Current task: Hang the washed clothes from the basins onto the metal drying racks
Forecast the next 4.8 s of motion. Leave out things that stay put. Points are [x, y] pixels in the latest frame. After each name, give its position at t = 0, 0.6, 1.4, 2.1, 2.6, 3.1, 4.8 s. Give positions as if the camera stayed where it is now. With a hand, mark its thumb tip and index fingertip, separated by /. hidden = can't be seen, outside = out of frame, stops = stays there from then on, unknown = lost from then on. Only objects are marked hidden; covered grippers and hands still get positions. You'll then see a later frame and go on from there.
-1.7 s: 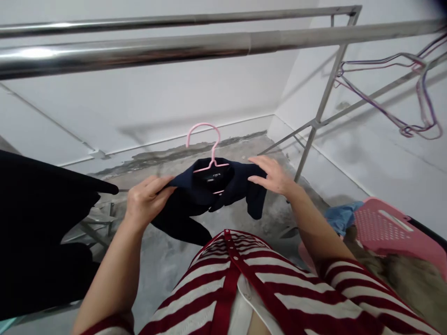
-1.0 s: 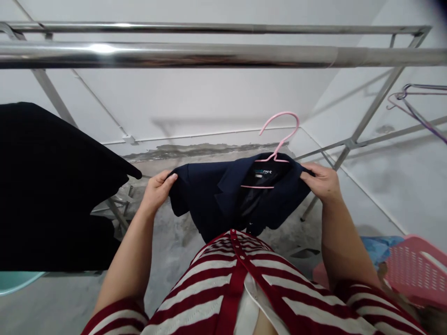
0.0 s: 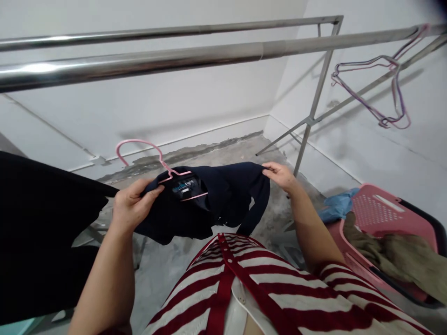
navy blazer: [203, 200] [202, 239] [90, 235] [87, 242] [112, 204] stops
pink hanger: [171, 173] [192, 205] [55, 118] [59, 121] [55, 124] hidden hidden
khaki shirt: [398, 259] [398, 259] [398, 259] [398, 259] [398, 259] [398, 259] [407, 226]
left hand: [161, 187]/[161, 181] [169, 214]/[176, 208] [103, 328]/[117, 313] outside/[112, 321] [141, 297]/[151, 290] [223, 270]/[225, 265] [283, 202]/[277, 203]
right hand: [263, 171]/[259, 167] [214, 245]/[205, 238] outside outside/[12, 206] [186, 262]/[190, 271] [247, 259]/[247, 257] outside

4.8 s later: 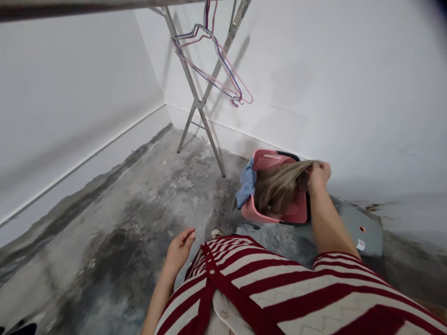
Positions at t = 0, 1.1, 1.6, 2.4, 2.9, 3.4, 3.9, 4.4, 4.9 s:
khaki shirt: [283, 184] outside outside outside [106, 321] [85, 312] [101, 307] [152, 288] [142, 294]
left hand: [194, 235]/[195, 231] [50, 297]/outside unknown

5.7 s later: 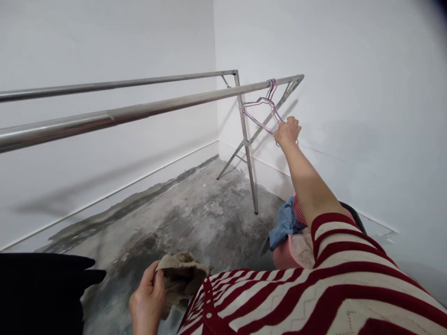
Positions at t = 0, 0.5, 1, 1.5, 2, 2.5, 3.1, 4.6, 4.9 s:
khaki shirt: [182, 277] [177, 279] [161, 266] [164, 247] [178, 242] [166, 257] [186, 257] [177, 256] [182, 253]
white wire hanger: [265, 115] [256, 120] [213, 232] [206, 240] [226, 225] [228, 231] [214, 238] [166, 234] [170, 230]
left hand: [157, 271]/[156, 264] [151, 268]/[152, 261] [136, 236]/[138, 231] [183, 256]/[184, 245] [137, 237]/[141, 245] [117, 230]/[119, 245] [173, 243]/[172, 235] [144, 256]/[144, 252] [144, 250]/[144, 245]
right hand: [279, 128]/[279, 127] [269, 149]/[269, 149] [216, 225]/[214, 221] [196, 235]/[197, 233] [224, 219]/[224, 215] [225, 226]/[224, 223] [209, 233]/[207, 229] unknown

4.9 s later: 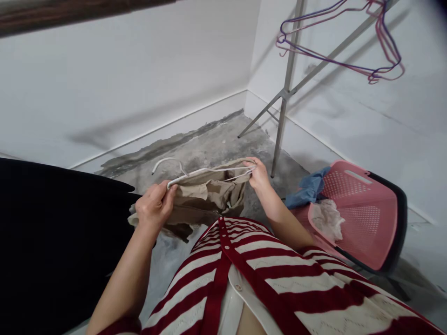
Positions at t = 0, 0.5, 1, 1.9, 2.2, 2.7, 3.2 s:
khaki shirt: [206, 197] [199, 198] [200, 192] [204, 196] [206, 191] [191, 189] [179, 199]
white wire hanger: [194, 175] [189, 179] [171, 176] [188, 181] [216, 155] [206, 150] [166, 172]
left hand: [173, 188]/[172, 183] [171, 193]/[170, 188] [162, 192]/[162, 187] [177, 193]/[179, 189] [161, 201]/[152, 185] [122, 200]/[125, 198] [126, 192]/[123, 181]
right hand: [243, 164]/[246, 161] [242, 159]/[246, 156] [245, 180]/[243, 160] [231, 173]/[230, 176] [243, 158]/[240, 159] [235, 163]/[239, 162] [200, 189]/[203, 187]

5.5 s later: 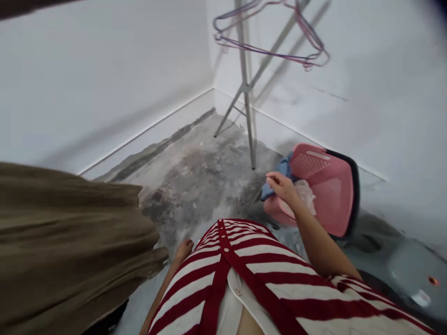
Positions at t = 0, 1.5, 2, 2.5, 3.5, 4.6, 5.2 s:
white lace garment: [302, 197] [439, 115] [261, 200] [160, 249] [189, 227] [189, 227] [194, 215]
right hand: [269, 179]/[266, 178] outside unknown

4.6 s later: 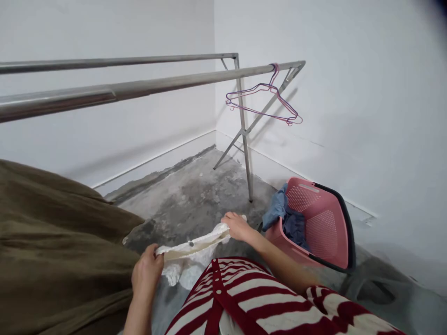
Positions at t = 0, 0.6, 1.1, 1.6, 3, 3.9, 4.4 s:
white lace garment: [194, 253] [200, 240] [210, 233] [220, 231] [182, 217] [209, 210] [206, 221]
light pink wire hanger: [267, 105] [267, 105] [271, 103] [265, 107] [229, 209] [238, 205] [237, 207]
left hand: [158, 255]/[158, 248] [182, 244]/[182, 240] [201, 237]/[196, 235] [206, 234]/[200, 233] [163, 196]/[163, 191] [189, 203]/[187, 196] [226, 205]/[220, 203]
right hand: [232, 229]/[223, 226] [233, 217]/[230, 211] [283, 108]/[285, 103] [280, 107]/[278, 111] [237, 208]/[227, 211] [237, 197]/[233, 202] [239, 200]/[237, 204]

